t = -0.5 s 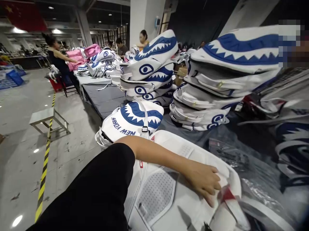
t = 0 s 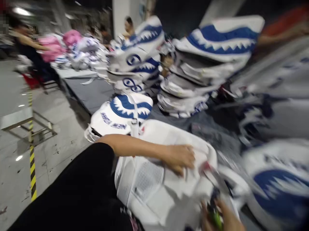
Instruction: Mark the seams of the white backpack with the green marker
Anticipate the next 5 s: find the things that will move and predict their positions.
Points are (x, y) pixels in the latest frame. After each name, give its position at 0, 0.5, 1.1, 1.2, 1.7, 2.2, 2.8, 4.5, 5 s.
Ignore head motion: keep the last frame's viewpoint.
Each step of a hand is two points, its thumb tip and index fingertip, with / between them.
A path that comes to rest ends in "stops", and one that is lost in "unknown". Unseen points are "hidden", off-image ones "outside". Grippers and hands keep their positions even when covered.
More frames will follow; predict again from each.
white shark-print backpack: (169, 180) (159, 161) (162, 156) (162, 155) (162, 152) (163, 150) (162, 150) (166, 188) (168, 177)
green marker: hidden (214, 195) (214, 207) (213, 204) (208, 200) (208, 196) (207, 196) hidden hidden
left hand: (183, 171)/(186, 167) (178, 172)/(182, 170) (181, 173)/(178, 174) (181, 172)/(178, 175) (180, 171)/(179, 175) (181, 170)/(177, 175) (183, 170)/(178, 176) (185, 177)/(211, 157) (189, 179)/(210, 165)

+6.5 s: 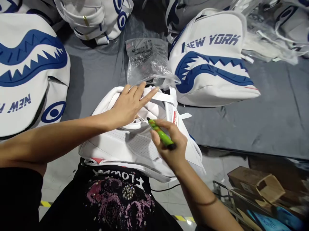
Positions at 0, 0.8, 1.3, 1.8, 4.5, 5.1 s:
white shark-print backpack: (140, 136) (136, 133) (133, 132) (137, 132) (135, 128) (146, 141)
green marker: (161, 133) (150, 128) (150, 127) (146, 125) (136, 131) (131, 123)
left hand: (137, 113)/(155, 89) (140, 112)/(157, 88) (141, 115)/(157, 88) (137, 113)/(155, 89) (119, 102)/(134, 88) (115, 114)/(133, 83)
right hand: (152, 132)/(154, 123) (146, 128)/(141, 123) (148, 128)/(142, 125) (140, 126)/(135, 122) (124, 132)/(125, 128) (126, 124)/(122, 117)

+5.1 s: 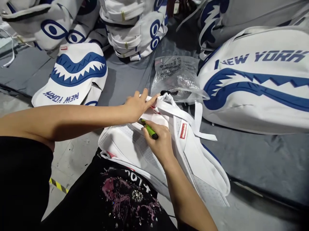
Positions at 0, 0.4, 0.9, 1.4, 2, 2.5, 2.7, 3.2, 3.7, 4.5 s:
white shark-print backpack: (162, 151) (163, 151) (165, 149) (166, 148) (165, 148) (166, 147) (166, 148) (163, 145) (160, 143) (157, 144)
left hand: (136, 119)/(158, 95) (140, 113)/(159, 102) (138, 116)/(161, 103) (136, 113)/(158, 98) (135, 117)/(159, 97) (135, 115)/(158, 97) (136, 112)/(158, 96) (137, 114)/(158, 97) (139, 114)/(159, 97) (137, 111)/(159, 97)

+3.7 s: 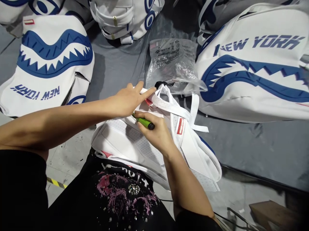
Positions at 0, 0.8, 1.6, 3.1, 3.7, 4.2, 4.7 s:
white shark-print backpack: (157, 140) (154, 142) (151, 143) (142, 145) (134, 167) (130, 162) (133, 148)
green marker: (144, 122) (145, 124) (140, 124) (202, 84) (229, 136) (169, 135) (145, 124)
small black and pink card: hidden hidden hidden hidden (154, 120) (140, 123) (130, 120)
left hand: (133, 109)/(155, 89) (132, 105)/(155, 89) (128, 108)/(152, 91) (119, 109)/(139, 90) (151, 120)/(150, 117) (118, 131)/(118, 118) (110, 129)/(113, 117)
right hand: (140, 124)/(133, 118) (140, 123)/(135, 117) (137, 126)/(132, 121) (173, 88)/(173, 84) (169, 139)/(157, 136) (154, 124)/(148, 126) (136, 122)/(134, 125)

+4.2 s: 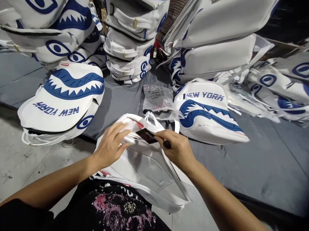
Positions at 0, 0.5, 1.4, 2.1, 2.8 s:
white shark-print backpack: (142, 164) (139, 157) (136, 156) (137, 154) (143, 162)
green marker: (167, 144) (149, 137) (127, 129) (150, 136) (178, 143)
small black and pink card: (147, 135) (133, 136) hidden hidden hidden
left hand: (129, 142)/(131, 132) (118, 143)/(122, 133) (116, 139)/(119, 125) (117, 139)/(114, 122) (120, 138)/(115, 132)
right hand: (156, 136)/(152, 138) (139, 138)/(137, 141) (125, 130)/(125, 132) (125, 133)/(122, 133) (176, 141)/(168, 134)

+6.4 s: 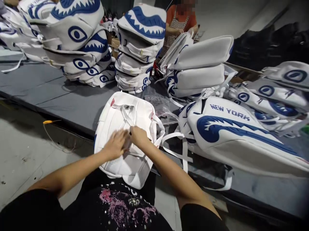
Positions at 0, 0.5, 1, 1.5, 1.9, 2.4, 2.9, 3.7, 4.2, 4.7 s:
white shark-print backpack: (126, 138) (127, 132) (126, 128) (129, 126) (126, 122) (125, 120) (124, 120) (125, 123) (124, 127) (137, 141)
green marker: (130, 133) (157, 129) (164, 136) (176, 139) (176, 140) (170, 136) (169, 135) (168, 136) (174, 140) hidden
left hand: (125, 143)/(128, 132) (136, 142)/(140, 137) (155, 127)/(150, 119) (151, 130)/(152, 125) (152, 133)/(151, 132) (151, 132)/(152, 133) (151, 131)/(151, 133) (152, 131)/(152, 132) (150, 129)/(148, 127) (159, 143)/(152, 138)
right hand: (135, 133)/(133, 130) (153, 128)/(155, 130) (159, 134)/(161, 132) (168, 131)/(169, 133) (167, 136)/(168, 136) (161, 131)/(160, 133) (160, 130)/(160, 133) (162, 130)/(161, 133) (165, 134)/(165, 134) unknown

